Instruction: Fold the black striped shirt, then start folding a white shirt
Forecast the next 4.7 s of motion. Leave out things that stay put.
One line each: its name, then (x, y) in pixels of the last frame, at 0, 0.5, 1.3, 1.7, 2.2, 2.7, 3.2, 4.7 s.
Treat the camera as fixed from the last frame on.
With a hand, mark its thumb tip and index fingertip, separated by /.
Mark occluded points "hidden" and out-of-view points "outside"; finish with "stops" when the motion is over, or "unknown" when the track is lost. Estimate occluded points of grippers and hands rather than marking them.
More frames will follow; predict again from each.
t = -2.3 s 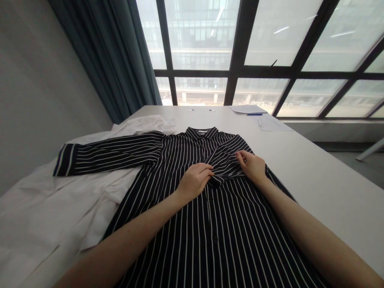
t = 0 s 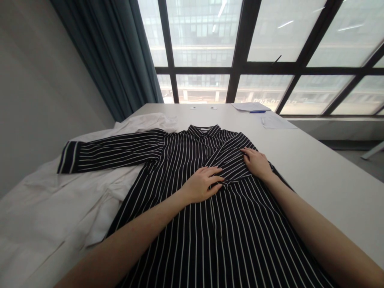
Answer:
left hand: (220, 185)/(224, 180) (213, 175)/(216, 170) (215, 178)/(219, 171) stops
right hand: (244, 155)/(240, 150) (233, 163)/(223, 160) (233, 168)/(223, 167) (232, 166)/(223, 165) (233, 163)/(225, 160) (233, 162)/(227, 158) (234, 163)/(227, 162) (235, 164)/(225, 162)

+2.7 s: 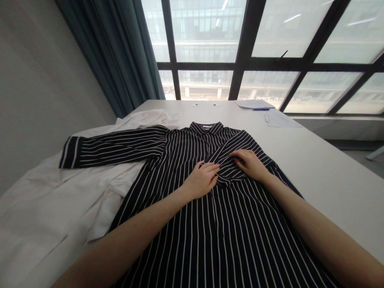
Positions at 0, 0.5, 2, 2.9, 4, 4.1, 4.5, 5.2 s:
black striped shirt: (212, 204) (212, 204) (212, 204) (214, 204) (214, 203) (214, 202) (208, 195) (207, 191)
left hand: (217, 176)/(222, 170) (217, 178)/(222, 169) (217, 178)/(223, 169) (220, 181)/(226, 175) (223, 186)/(231, 178) (224, 186)/(231, 176) (220, 156)/(220, 151) (212, 146)/(209, 138)
right hand: (235, 160)/(229, 156) (236, 161)/(229, 160) (238, 162)/(227, 160) (247, 153)/(244, 148) (239, 139)/(238, 137) (239, 136)/(237, 135) (223, 129)/(224, 126) (217, 126)/(217, 123)

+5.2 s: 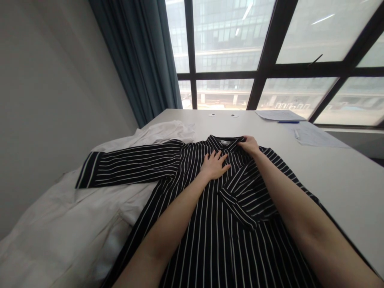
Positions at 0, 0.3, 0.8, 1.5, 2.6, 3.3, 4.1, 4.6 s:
left hand: (231, 165)/(227, 155) (212, 153)/(211, 141) (213, 147)/(214, 145) (214, 155)/(219, 149) (207, 151)/(204, 148) (219, 158)/(223, 152) (225, 160)/(225, 152) (218, 156)/(212, 149)
right hand: (237, 141)/(237, 137) (244, 150)/(240, 149) (246, 159)/(242, 157) (245, 156)/(243, 156) (249, 155)/(248, 154) (254, 153)/(253, 149) (245, 159)/(239, 152) (249, 157)/(247, 150)

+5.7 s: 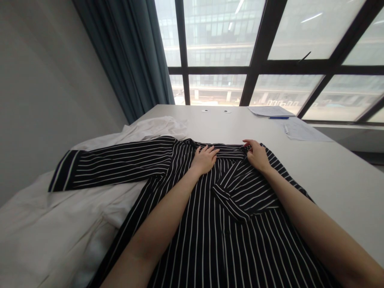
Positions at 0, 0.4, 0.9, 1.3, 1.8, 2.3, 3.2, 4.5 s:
black striped shirt: (217, 214) (216, 214) (217, 214) (216, 214) (216, 214) (214, 222) (214, 225) (210, 234)
left hand: (216, 156)/(219, 150) (216, 156)/(219, 150) (220, 159)/(225, 155) (223, 160)/(223, 152) (238, 173)/(232, 158) (228, 165)/(227, 158) (111, 151)/(99, 150) (168, 185)/(180, 159)
right hand: (249, 151)/(241, 142) (247, 151)/(239, 144) (250, 151)/(242, 145) (245, 154)/(238, 153) (236, 153)/(231, 148) (234, 153)/(231, 148) (279, 181)/(276, 173) (229, 185)/(227, 173)

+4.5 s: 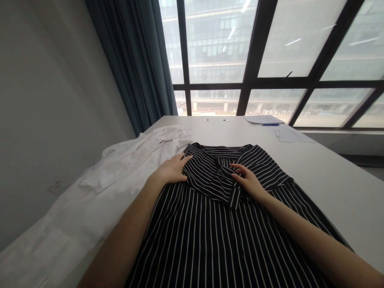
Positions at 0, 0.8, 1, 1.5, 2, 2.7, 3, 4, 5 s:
black striped shirt: (219, 213) (219, 214) (220, 213) (223, 209) (224, 208) (225, 209) (225, 210) (225, 215) (229, 229)
left hand: (184, 177)/(192, 156) (168, 170)/(186, 162) (168, 169)/(177, 166) (186, 149)/(185, 149) (200, 155)/(198, 152) (197, 156)/(196, 156) (199, 162)/(198, 160) (202, 175)/(201, 167) (221, 243)/(231, 220)
right hand: (232, 175)/(230, 166) (233, 175)/(230, 169) (231, 178)/(228, 170) (232, 178)/(227, 172) (228, 181)/(226, 174) (236, 177)/(230, 173) (237, 177)/(231, 172) (221, 194)/(217, 178) (301, 218)/(291, 199)

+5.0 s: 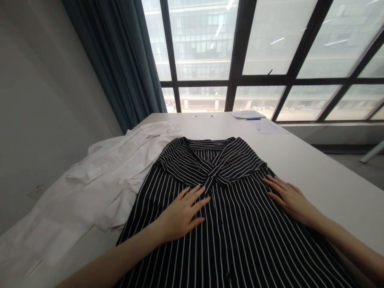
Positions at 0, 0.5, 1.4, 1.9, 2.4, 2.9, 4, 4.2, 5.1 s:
left hand: (202, 218)/(210, 199) (186, 284)/(203, 245) (164, 260)/(172, 224) (148, 251)/(160, 228) (215, 239)/(227, 215) (214, 235)/(225, 214) (208, 187)/(211, 181) (206, 165)/(211, 161) (210, 167)/(208, 164)
right hand: (269, 194)/(264, 180) (257, 223)/(247, 202) (239, 251)/(223, 223) (275, 213)/(269, 194) (251, 194)/(244, 182) (270, 181)/(265, 172) (235, 183)/(229, 178) (219, 170)/(218, 168) (221, 168)/(219, 167)

